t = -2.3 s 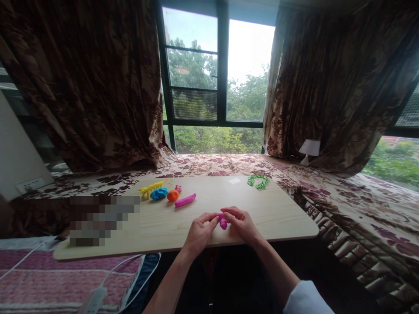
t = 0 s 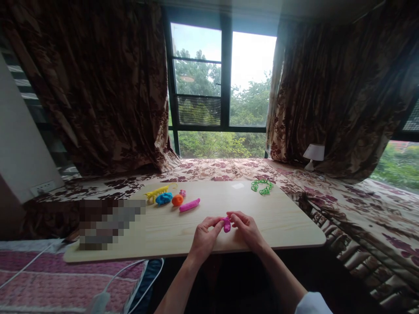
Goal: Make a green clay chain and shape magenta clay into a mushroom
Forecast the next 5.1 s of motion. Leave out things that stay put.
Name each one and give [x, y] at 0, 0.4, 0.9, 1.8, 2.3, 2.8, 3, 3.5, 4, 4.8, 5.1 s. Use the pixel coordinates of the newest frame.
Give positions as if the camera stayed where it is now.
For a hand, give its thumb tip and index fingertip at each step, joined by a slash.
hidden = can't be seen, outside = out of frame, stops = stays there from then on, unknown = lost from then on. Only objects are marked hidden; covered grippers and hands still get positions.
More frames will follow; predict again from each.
left hand: [225, 222]/[227, 218] [226, 223]/[229, 221] [222, 221]/[225, 217] [225, 224]/[229, 228] [223, 222]/[226, 221] [225, 224]/[228, 220] [226, 224]/[229, 221] [224, 223]/[228, 219] [226, 224]/[231, 221] [224, 225]/[229, 219] [222, 223]/[224, 216]
right hand: [234, 215]/[227, 214] [229, 222]/[227, 223] [230, 219]/[225, 219] [229, 222]/[225, 224] [231, 218]/[225, 217] [233, 216]/[226, 219] [232, 219]/[227, 222] stops

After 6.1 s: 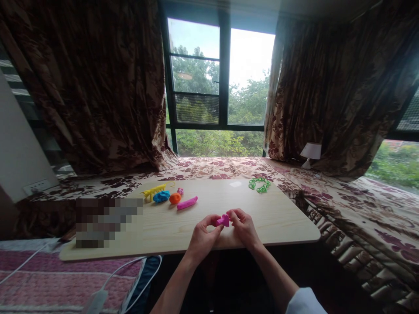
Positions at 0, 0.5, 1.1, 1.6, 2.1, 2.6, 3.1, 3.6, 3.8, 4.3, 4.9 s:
magenta clay mushroom: [223, 220] [221, 217] [222, 218] [222, 217] [220, 217] [220, 217] [230, 210] [231, 214] [231, 217] [232, 223] [232, 224]
magenta clay log: [187, 203] [187, 203] [187, 203] [187, 203] [187, 203] [187, 203] [187, 203] [192, 201] [191, 201] [207, 203] [214, 206]
left hand: [224, 224]/[224, 219] [220, 220]/[224, 215] [219, 220]/[220, 213] [221, 221]/[220, 212] [217, 218]/[220, 209] [216, 218]/[220, 213] [198, 203]/[199, 199] [190, 203]/[189, 205] [190, 203]/[189, 203] [208, 206]/[209, 205] [213, 210]/[214, 210]
right hand: [230, 212]/[226, 214] [226, 219]/[224, 210] [227, 217]/[225, 213] [228, 216]/[226, 212] [228, 218]/[224, 211] [230, 216]/[225, 209] [233, 211]/[230, 205] [233, 216]/[232, 203] [232, 216]/[231, 204] [235, 232]/[229, 213] [228, 218]/[224, 200]

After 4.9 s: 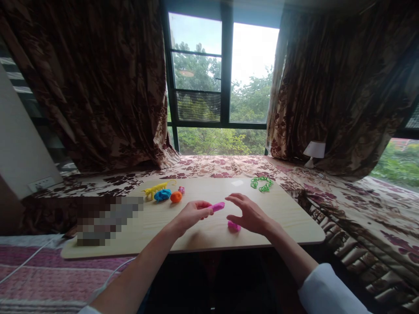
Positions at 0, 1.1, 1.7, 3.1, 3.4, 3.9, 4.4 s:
magenta clay log: [215, 208] [167, 196] [180, 205] [177, 211] stops
small magenta clay piece: hidden [253, 201] [232, 202] [203, 213] stops
left hand: [214, 210]/[216, 210] [176, 190]/[181, 192] [184, 206]/[186, 198] [201, 216]/[203, 209] [205, 219]/[207, 210] [204, 216]/[205, 208] [202, 215]/[207, 213]
right hand: [230, 219]/[225, 200] [247, 197]/[244, 200] [236, 203]/[234, 199] [204, 215]/[203, 216] [210, 211]/[208, 217] [210, 211]/[206, 214] [205, 218]/[203, 213]

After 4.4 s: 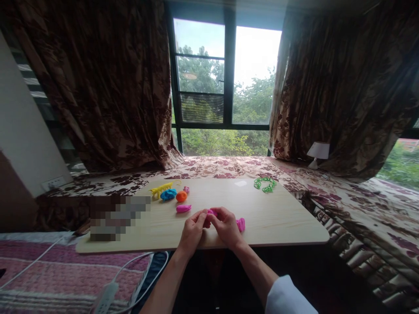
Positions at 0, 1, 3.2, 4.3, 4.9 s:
left hand: [208, 212]/[212, 211] [216, 215]/[228, 212] [183, 216]/[191, 198] [184, 213]/[197, 196] [193, 217]/[210, 202]
right hand: [210, 216]/[209, 211] [212, 189]/[208, 181] [178, 234]/[178, 209] [156, 272]/[148, 241] [159, 257]/[157, 224]

